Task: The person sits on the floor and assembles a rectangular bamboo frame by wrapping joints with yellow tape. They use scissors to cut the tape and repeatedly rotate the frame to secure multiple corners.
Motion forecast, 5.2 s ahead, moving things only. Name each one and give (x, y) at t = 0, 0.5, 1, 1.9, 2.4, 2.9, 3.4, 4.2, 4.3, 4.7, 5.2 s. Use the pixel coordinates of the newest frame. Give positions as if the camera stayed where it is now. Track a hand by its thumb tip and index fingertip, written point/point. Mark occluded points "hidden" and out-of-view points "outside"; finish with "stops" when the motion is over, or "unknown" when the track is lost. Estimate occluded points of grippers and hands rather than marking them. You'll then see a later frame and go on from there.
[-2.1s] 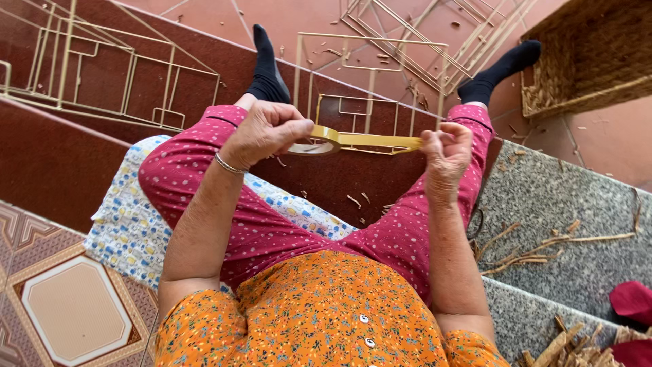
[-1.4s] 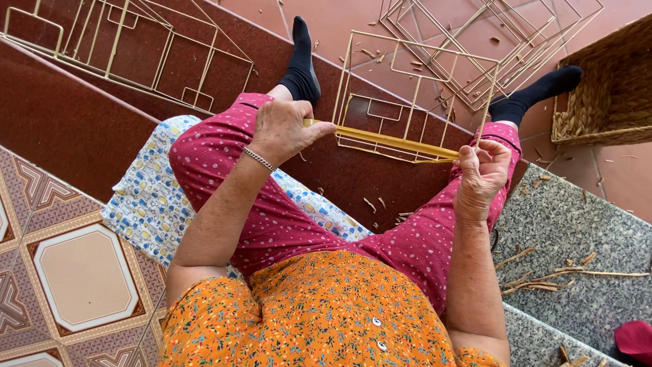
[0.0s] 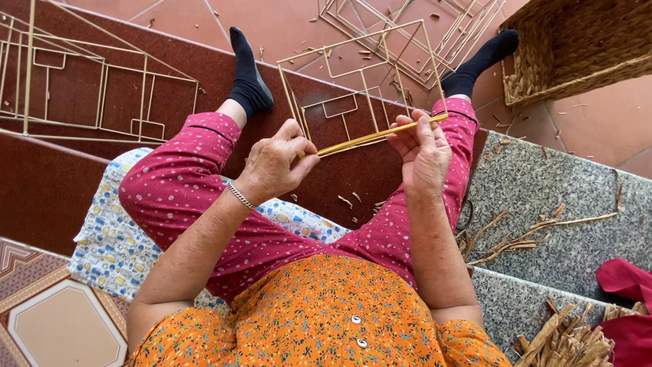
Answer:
rectangular box-shaped wire frame: (362, 92) (363, 92) (358, 99) (352, 94) (357, 100) (362, 101) (339, 102) (346, 105) (342, 107) stops
roll of yellow tape: (297, 156) (265, 163) (260, 167) (293, 183) (307, 187) (298, 186) (295, 181) (297, 186) (294, 186) (300, 193) (296, 196)
black metal scissors: (466, 214) (466, 214) (466, 214) hidden hidden hidden (469, 210) (486, 199) (450, 204) (340, 195) (325, 190)
left hand: (317, 161)/(308, 155) (323, 164)/(316, 161) (322, 165)/(314, 164) (293, 191)/(295, 180) (307, 173)/(312, 182) (307, 185)/(303, 172) (308, 181)/(304, 164) (297, 176)/(297, 166) (299, 178)/(296, 169) (303, 182)/(304, 173) (302, 183)/(303, 174)
right hand: (425, 121)/(415, 115) (382, 132)/(379, 135) (403, 124)/(396, 125) (313, 168)/(315, 163) (318, 179)/(314, 169) (338, 173)/(332, 160) (459, 182)/(475, 180) (467, 196)/(496, 190) (440, 205)/(464, 187) (333, 208)/(335, 185) (335, 201)/(324, 182)

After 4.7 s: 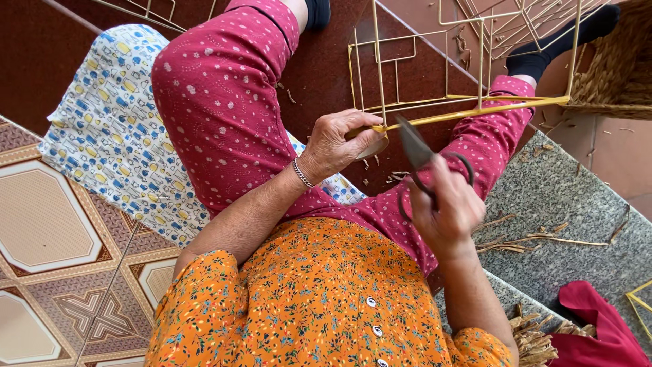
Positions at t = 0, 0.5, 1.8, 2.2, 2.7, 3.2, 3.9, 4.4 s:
black metal scissors: (428, 165) (409, 153) (462, 165) (527, 184) (488, 200) (497, 200) stops
left hand: (377, 132)/(380, 121) (376, 132)/(379, 122) (372, 125)/(375, 125) (366, 124)/(375, 127) (371, 135)/(373, 119) (381, 131)/(379, 129) (371, 140)/(371, 130) (370, 145)/(370, 133)
right hand: (410, 175)/(435, 153) (411, 167)/(418, 144) (447, 178)/(477, 154) (504, 191)/(534, 177) (458, 203)/(464, 199) (532, 184)/(526, 183) (390, 137)/(396, 121) (387, 134)/(393, 130)

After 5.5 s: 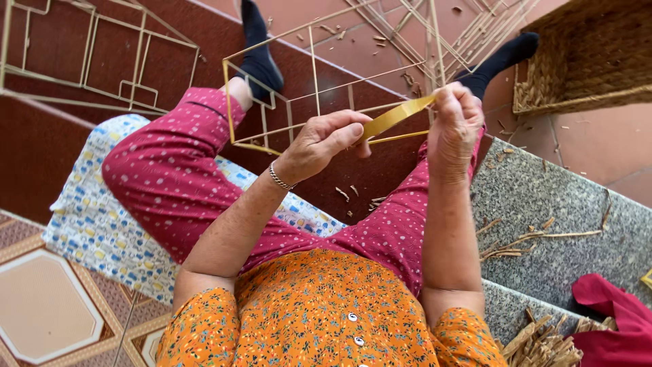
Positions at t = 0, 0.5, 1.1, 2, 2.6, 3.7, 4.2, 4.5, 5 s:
rectangular box-shaped wire frame: (334, 82) (350, 95) (357, 104) (361, 101) (359, 100) (358, 102) (360, 102) (354, 100) (386, 83)
roll of yellow tape: (362, 133) (398, 140) (293, 150) (259, 152) (259, 152) (254, 155) (257, 156) (227, 170) (260, 145)
left hand: (355, 130)/(373, 127) (396, 140)/(401, 141) (285, 140)/(284, 152) (278, 148)/(257, 150) (275, 148)/(257, 152) (272, 151)/(255, 155) (273, 155)/(256, 158) (271, 154)/(278, 146) (314, 141)/(307, 142)
right hand: (444, 93)/(442, 99) (443, 126)/(440, 129) (441, 131)/(435, 134) (444, 129)/(439, 132) (443, 130)/(438, 132) (443, 132)/(439, 134) (444, 131)/(440, 132) (442, 130)/(445, 126) (426, 120)/(430, 122)

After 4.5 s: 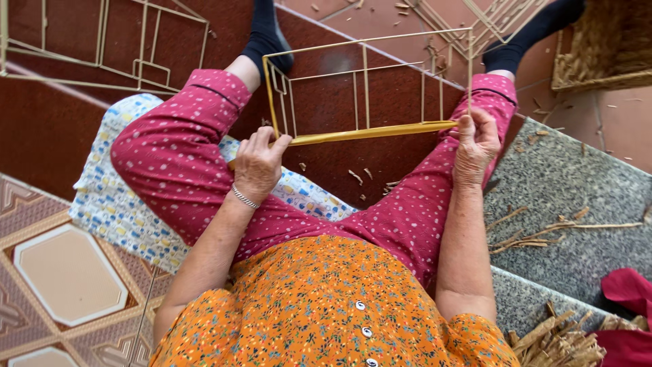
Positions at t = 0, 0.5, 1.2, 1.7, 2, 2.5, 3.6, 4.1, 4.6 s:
rectangular box-shaped wire frame: (369, 87) (403, 67) (417, 62) (435, 49) (435, 49) (432, 50) (433, 53) (435, 60) (428, 52)
roll of yellow tape: (236, 163) (269, 138) (287, 133) (296, 116) (297, 119) (296, 114) (324, 109) hidden hidden
black metal scissors: (489, 190) (489, 190) (489, 190) (489, 190) (489, 190) (489, 190) (472, 199) (481, 220) (384, 184)
left hand: (281, 146)/(288, 137) (325, 132)/(318, 133) (341, 129)/(352, 121) (356, 117)/(348, 116) (354, 115)/(359, 112) (356, 119)/(351, 116) (335, 107)/(337, 75) (335, 116)/(331, 108) (327, 122)/(322, 120)
right hand: (466, 118)/(470, 113) (449, 108)/(453, 110) (509, 88)/(508, 81) (445, 92)/(446, 91) (433, 89)/(442, 88) (416, 94)/(424, 94) (449, 194)/(466, 200) (488, 197)/(493, 200) (388, 187)/(374, 164)

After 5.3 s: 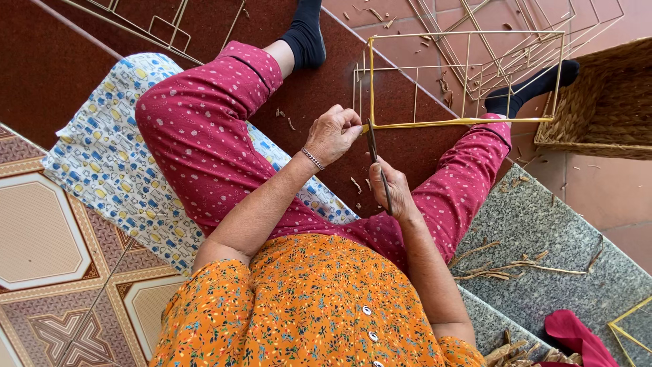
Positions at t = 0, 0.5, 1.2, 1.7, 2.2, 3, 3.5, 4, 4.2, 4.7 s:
rectangular box-shaped wire frame: (461, 82) (464, 86) (457, 79) (444, 42) (479, 67) (492, 85) (492, 85) (487, 85) (486, 84) (477, 83)
roll of yellow tape: hidden hidden (408, 131) (494, 89) (447, 116) (428, 183) (444, 185) (435, 179) (444, 178) (422, 170)
black metal scissors: (378, 163) (363, 167) (368, 191) (415, 192) stops
left hand: (361, 129)/(357, 127) (343, 135)/(339, 135) (409, 127)/(408, 124) (537, 35)/(536, 37) (453, 63)/(459, 67) (430, 184)/(441, 176) (428, 206)/(462, 171) (437, 192)/(459, 157) (443, 190)/(464, 162) (418, 186)/(428, 156)
right hand: (372, 165)/(368, 154) (349, 179)/(366, 159) (354, 160)/(375, 140) (409, 149)/(401, 150) (485, 145)/(470, 144) (447, 188)/(460, 182) (475, 172)/(481, 180) (478, 163)/(481, 167) (479, 164)/(484, 168) (476, 161)/(499, 157)

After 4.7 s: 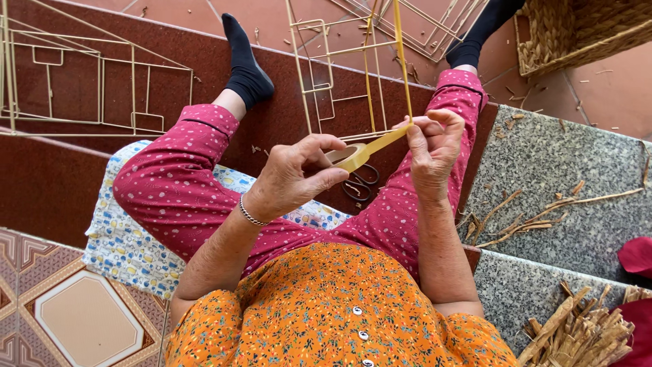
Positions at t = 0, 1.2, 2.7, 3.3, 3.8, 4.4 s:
rectangular box-shaped wire frame: (351, 63) (347, 76) (325, 69) (351, 56) (346, 59) (359, 63)
roll of yellow tape: (341, 160) hidden (307, 158) (367, 154) (357, 163) (348, 143)
left hand: (343, 175)/(342, 145) (314, 158)/(312, 148) (372, 152)/(355, 155) (361, 160)/(359, 136) (361, 205)/(353, 192) (368, 176)/(348, 166)
right hand: (412, 127)/(430, 115) (394, 141)/(392, 136) (407, 91)/(397, 99) (401, 118)/(384, 124) (404, 112)/(390, 125) (412, 134)/(412, 128)

